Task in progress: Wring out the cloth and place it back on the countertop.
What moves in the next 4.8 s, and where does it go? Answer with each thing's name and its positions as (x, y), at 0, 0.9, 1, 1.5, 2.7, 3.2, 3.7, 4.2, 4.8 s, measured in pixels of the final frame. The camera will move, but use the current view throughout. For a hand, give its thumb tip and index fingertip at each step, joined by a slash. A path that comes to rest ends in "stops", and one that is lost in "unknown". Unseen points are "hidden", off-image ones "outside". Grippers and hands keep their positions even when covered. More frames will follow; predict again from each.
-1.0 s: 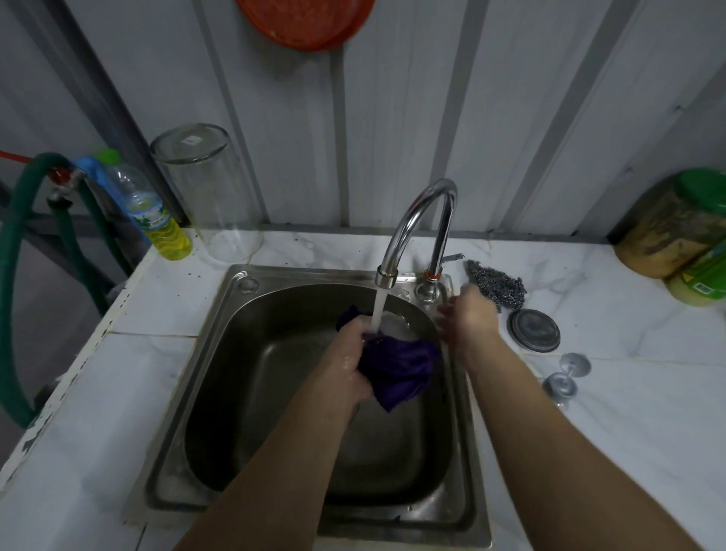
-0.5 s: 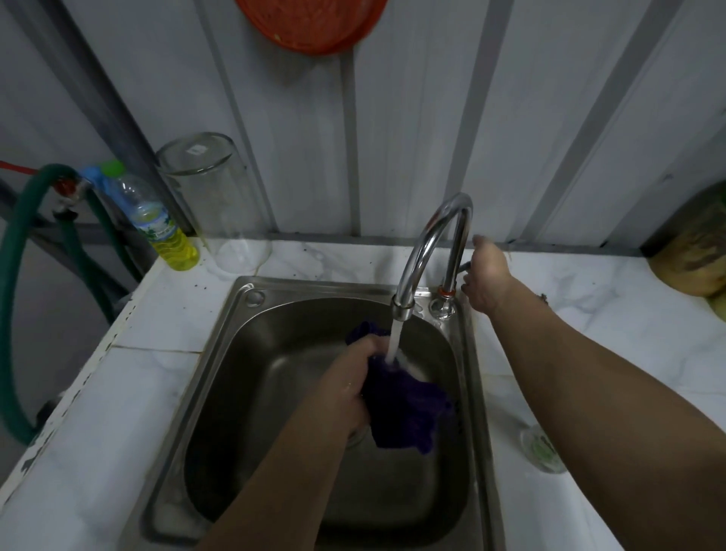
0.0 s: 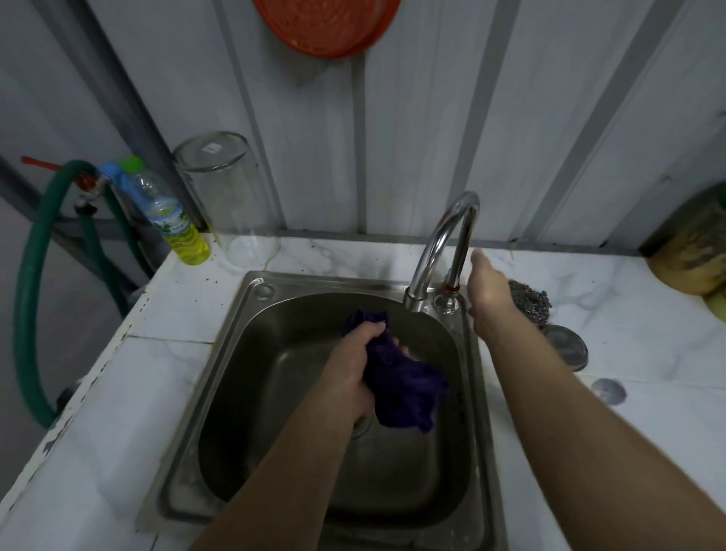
purple cloth: (400, 381) (372, 390) (371, 388) (371, 399) (360, 399) (380, 362) (389, 362) (406, 366) (387, 356)
left hand: (394, 332)/(398, 337) (386, 370)/(395, 376) (385, 365)/(405, 377) (411, 380)/(408, 401) (378, 420)/(373, 373) (373, 372)/(372, 344) (404, 406)/(398, 387) (400, 390)/(392, 383) (395, 369)/(382, 362)
right hand: (476, 250)/(459, 271) (414, 352)/(396, 351) (415, 330)/(370, 344) (371, 319)/(368, 319) (387, 383)/(387, 371) (377, 391)/(382, 385) (390, 335)/(405, 327) (403, 314)/(395, 318) (399, 331)/(402, 331)

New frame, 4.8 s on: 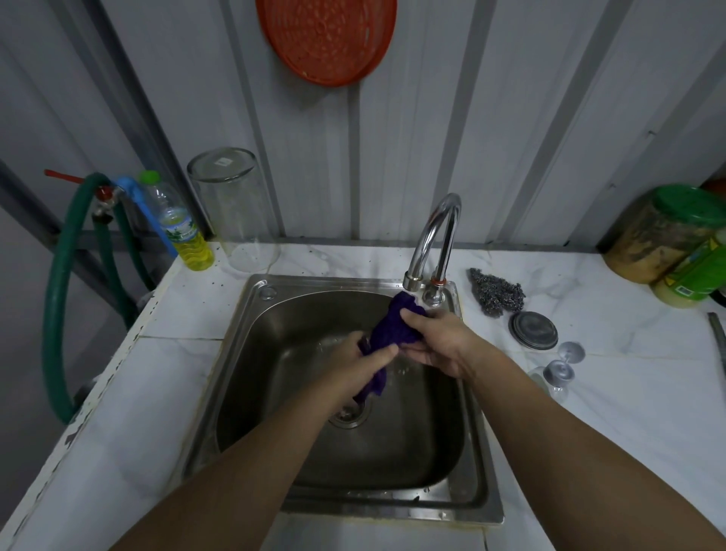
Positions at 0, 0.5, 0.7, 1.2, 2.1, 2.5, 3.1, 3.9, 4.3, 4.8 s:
purple cloth: (388, 339) (396, 358) (391, 359) (391, 367) (396, 359) (384, 356) (380, 362) (401, 381) (541, 526) outside
left hand: (396, 347)/(383, 344) (402, 332)/(397, 319) (382, 322)/(390, 316) (385, 335)/(387, 323) (371, 347)/(379, 308) (370, 333)/(377, 303) (359, 338)/(349, 339) (396, 359)/(402, 347) (506, 479)/(505, 472) (579, 519)/(563, 516)
right hand: (397, 316)/(399, 318) (396, 320)/(394, 306) (397, 317)/(393, 303) (411, 311)/(402, 313) (446, 320)/(427, 307) (414, 351)/(408, 326) (407, 331)/(418, 329) (425, 364)/(426, 361) (556, 495)/(551, 483) (623, 520)/(625, 515)

